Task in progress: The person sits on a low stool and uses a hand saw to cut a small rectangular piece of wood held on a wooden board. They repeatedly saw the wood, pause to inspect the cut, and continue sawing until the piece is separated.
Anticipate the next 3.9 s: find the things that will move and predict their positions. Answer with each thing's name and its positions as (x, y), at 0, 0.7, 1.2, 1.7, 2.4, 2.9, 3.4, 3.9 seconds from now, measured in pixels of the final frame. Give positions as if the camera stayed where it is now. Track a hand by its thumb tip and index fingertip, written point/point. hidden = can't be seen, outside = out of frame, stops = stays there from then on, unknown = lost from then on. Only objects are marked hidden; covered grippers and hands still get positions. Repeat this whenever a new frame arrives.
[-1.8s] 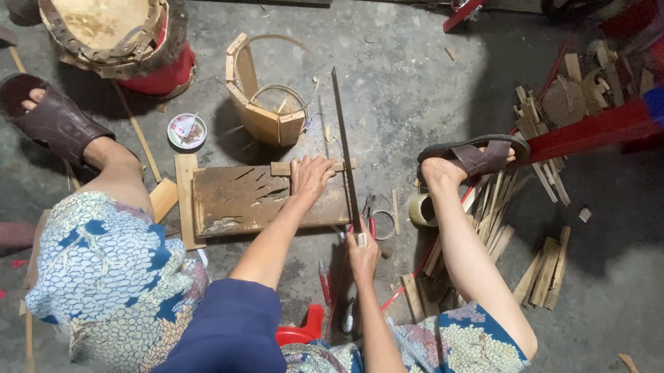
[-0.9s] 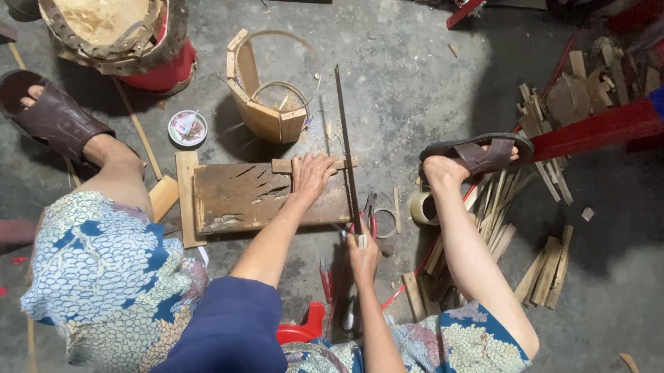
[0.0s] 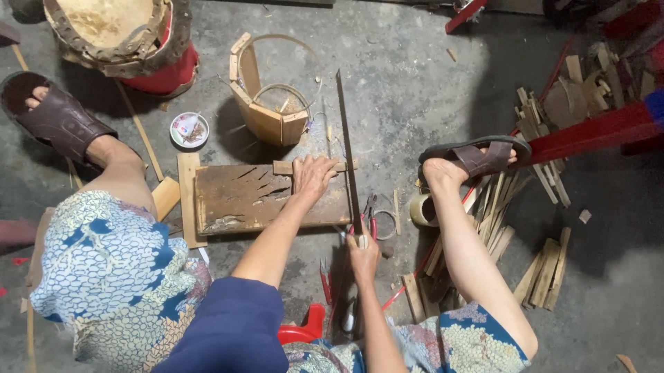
hand saw: (351, 176) (351, 185) (350, 178) (351, 183) (351, 186) (369, 178) (351, 175) (351, 174)
right hand: (347, 239)/(360, 224) (346, 248)/(359, 232) (346, 240)/(358, 225) (348, 246)/(361, 232) (349, 249)/(360, 237) (355, 247)/(367, 235) (347, 238)/(357, 227) (347, 236)/(359, 223)

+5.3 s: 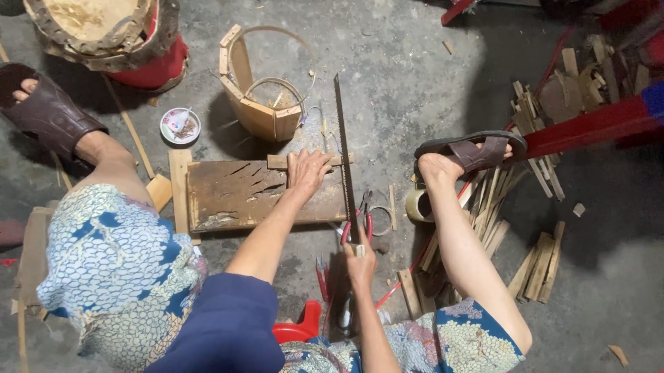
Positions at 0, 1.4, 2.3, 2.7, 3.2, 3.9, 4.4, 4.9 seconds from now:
hand saw: (349, 182) (347, 177) (347, 173) (346, 172) (345, 174) (345, 182) (345, 168) (345, 176)
right hand: (343, 247)/(361, 228) (341, 239)/(357, 220) (340, 236)/(358, 217) (339, 234)/(359, 215) (338, 239)/(357, 218) (341, 244)/(359, 225) (338, 231)/(359, 209) (338, 239)/(360, 218)

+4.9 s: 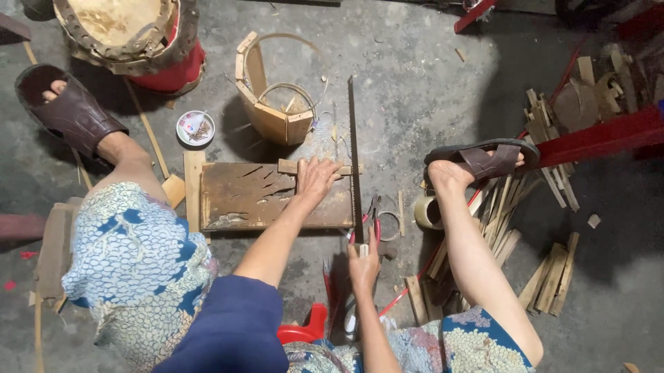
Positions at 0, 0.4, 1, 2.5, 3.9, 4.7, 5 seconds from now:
hand saw: (356, 183) (355, 191) (392, 184) (405, 217) (405, 217) (395, 186) (390, 184)
small rectangular wood piece: (320, 168) (318, 165) (341, 176) (347, 250) (373, 232) (325, 201) (316, 186)
left hand: (338, 174)/(340, 167) (337, 172)/(339, 164) (356, 184)/(352, 172) (354, 246)/(372, 253) (372, 232)/(376, 251) (345, 208)/(345, 191) (332, 195)/(337, 182)
right hand: (347, 247)/(370, 227) (345, 251)/(364, 231) (376, 226)/(406, 214) (356, 232)/(353, 221) (376, 227)/(371, 212) (391, 211)/(408, 206) (375, 241)/(406, 233)

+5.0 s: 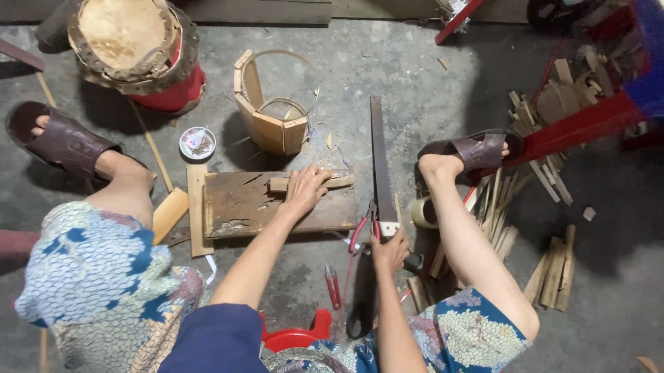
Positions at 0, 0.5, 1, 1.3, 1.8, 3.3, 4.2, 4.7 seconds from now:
hand saw: (382, 179) (377, 182) (379, 173) (350, 176) (349, 174) (350, 178) (347, 175) (348, 172)
left hand: (326, 191)/(330, 178) (330, 185)/(334, 174) (332, 180)/(334, 172) stops
right hand: (372, 236)/(402, 227) (367, 236)/(396, 222) (364, 227)/(371, 237) (346, 233)/(359, 226) (344, 232)/(357, 220) (342, 235)/(359, 222) (341, 233)/(358, 218) (341, 227)/(359, 211)

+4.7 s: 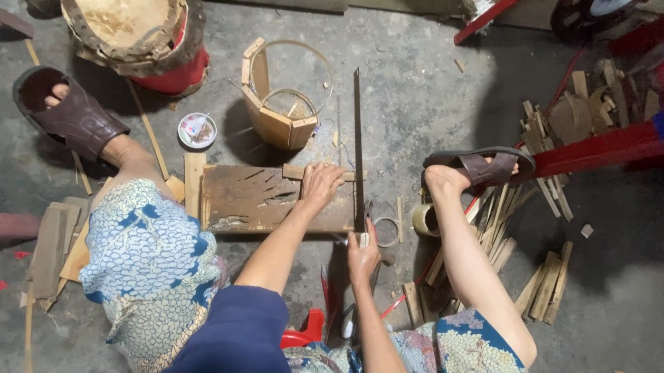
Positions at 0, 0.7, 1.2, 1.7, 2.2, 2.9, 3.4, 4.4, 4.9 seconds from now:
hand saw: (359, 175) (357, 189) (360, 193) (373, 198) (403, 190) (405, 207) stops
small rectangular wood piece: (324, 174) (322, 172) (325, 173) (323, 174) (337, 201) (336, 237) (322, 234) (336, 226) (326, 213)
left hand: (342, 180)/(345, 171) (341, 179)/(343, 172) (342, 181)/(345, 173) (347, 173)/(347, 162) (354, 175)/(357, 197) (339, 200)/(355, 225) (337, 230)/(330, 243) (377, 238)/(371, 224) (367, 229)/(371, 216)
right hand: (349, 230)/(368, 215) (347, 249)/(366, 235) (346, 250)/(365, 236) (378, 240)/(393, 231) (383, 240)/(403, 230) (385, 213)/(391, 190) (349, 239)/(344, 203) (391, 222)/(397, 221) (378, 228)/(391, 210)

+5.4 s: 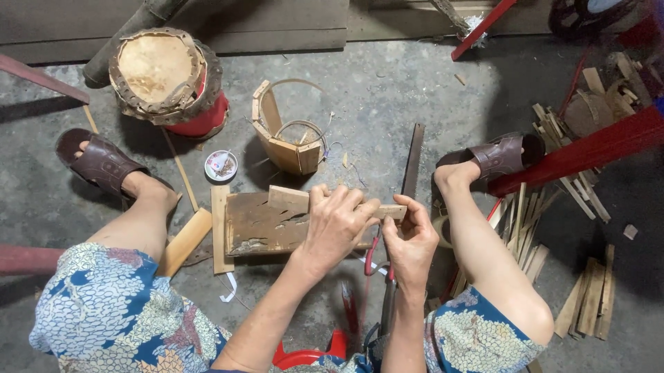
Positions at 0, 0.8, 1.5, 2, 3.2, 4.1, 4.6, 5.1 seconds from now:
hand saw: (409, 191) (409, 191) (402, 201) (376, 183) (356, 185) (357, 186) (359, 190) (358, 202)
small rectangular wood piece: (336, 205) (329, 198) (325, 196) (329, 195) (329, 193) stops
left hand: (376, 217)/(377, 204) (364, 207)/(361, 197) (350, 200)/(349, 192) (349, 198)/(351, 191) (350, 197)/(351, 188) (350, 196)/(352, 189) (352, 196)/(354, 189) (346, 198)/(348, 181)
right hand: (384, 220)/(394, 198) (400, 213)/(419, 203) (389, 258)/(412, 247) (371, 243)/(384, 239) (357, 244)/(368, 238) (357, 244)/(369, 237) (357, 247)/(367, 243) (357, 255)/(363, 254)

